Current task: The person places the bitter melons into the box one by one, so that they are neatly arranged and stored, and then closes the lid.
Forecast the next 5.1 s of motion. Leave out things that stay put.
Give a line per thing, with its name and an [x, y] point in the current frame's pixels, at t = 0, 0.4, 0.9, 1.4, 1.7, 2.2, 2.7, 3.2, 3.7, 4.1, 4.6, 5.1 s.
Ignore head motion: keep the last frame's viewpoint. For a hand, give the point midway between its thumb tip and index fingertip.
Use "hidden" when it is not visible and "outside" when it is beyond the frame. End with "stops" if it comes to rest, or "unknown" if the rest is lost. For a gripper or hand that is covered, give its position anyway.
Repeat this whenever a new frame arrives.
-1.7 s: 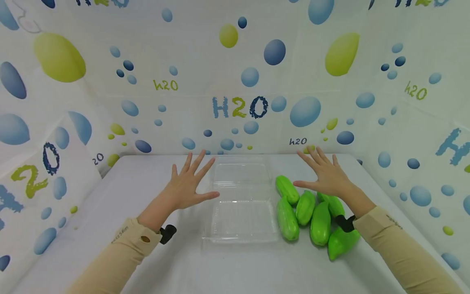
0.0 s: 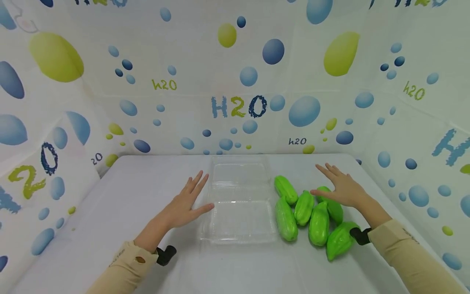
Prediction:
green bitter melon: [331, 206] [331, 206] [331, 206] [331, 206] [331, 206] [331, 206] [331, 206] [330, 204] [329, 202] [330, 198] [329, 191] [317, 187]
left hand: [205, 189] [204, 193] [203, 195] [202, 197] [202, 197] [206, 200] [208, 205] [208, 206] stops

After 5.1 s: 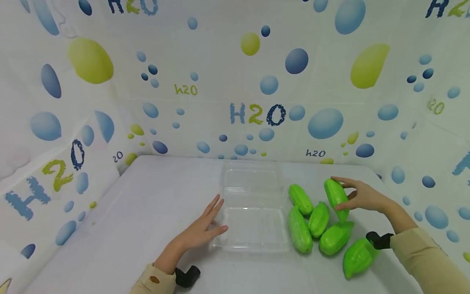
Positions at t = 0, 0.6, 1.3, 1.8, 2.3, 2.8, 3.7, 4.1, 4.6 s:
green bitter melon: [337, 199] [324, 197] [311, 197] [300, 200] [292, 201] [284, 203] [270, 206] [266, 211] [262, 212]
right hand: [328, 192] [315, 191] [302, 191] [291, 194] [283, 196] [273, 196] [260, 199] [257, 203] [251, 204]

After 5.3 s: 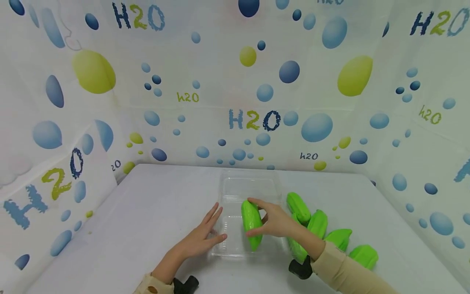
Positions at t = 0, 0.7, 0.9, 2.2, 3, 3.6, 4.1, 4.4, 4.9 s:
green bitter melon: [252, 225] [247, 225] [245, 226] [239, 223] [236, 221] [237, 225] stops
left hand: [218, 220] [222, 217] [222, 217] [226, 213] [226, 212] [226, 213] stops
right hand: [242, 215] [236, 217] [235, 218] [229, 216] [229, 216] [239, 208] [249, 205] [253, 203] [262, 199]

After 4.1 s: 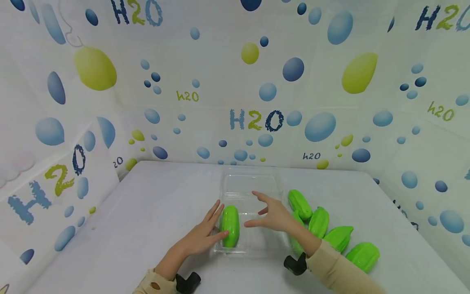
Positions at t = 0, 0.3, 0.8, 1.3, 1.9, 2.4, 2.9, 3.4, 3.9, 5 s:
right hand: [242, 207] [247, 205] [257, 202] [268, 201] [283, 199] [290, 200] [299, 203] [306, 208] [314, 211] [323, 219]

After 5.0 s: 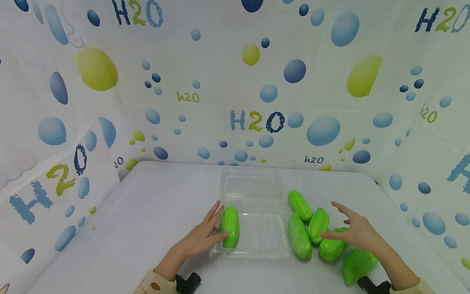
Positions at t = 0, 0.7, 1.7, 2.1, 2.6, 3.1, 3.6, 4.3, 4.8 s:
green bitter melon: [334, 245] [334, 245] [337, 242] [339, 243] [341, 245] [340, 245] [341, 243] [338, 235] [336, 226]
right hand: [321, 218] [323, 227] [326, 240] [329, 243] [331, 246] [332, 243] [332, 242] [330, 233] [326, 225]

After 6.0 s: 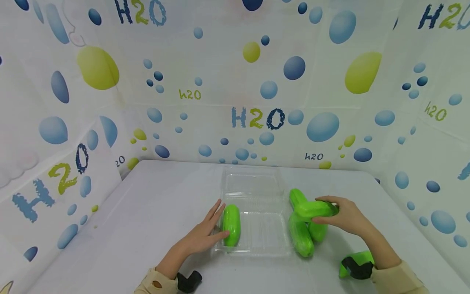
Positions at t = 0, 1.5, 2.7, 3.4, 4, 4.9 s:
green bitter melon: [316, 210] [275, 204] [264, 208] [261, 213] stops
right hand: [308, 209] [268, 203] [257, 207] [255, 212] [254, 213] [256, 210]

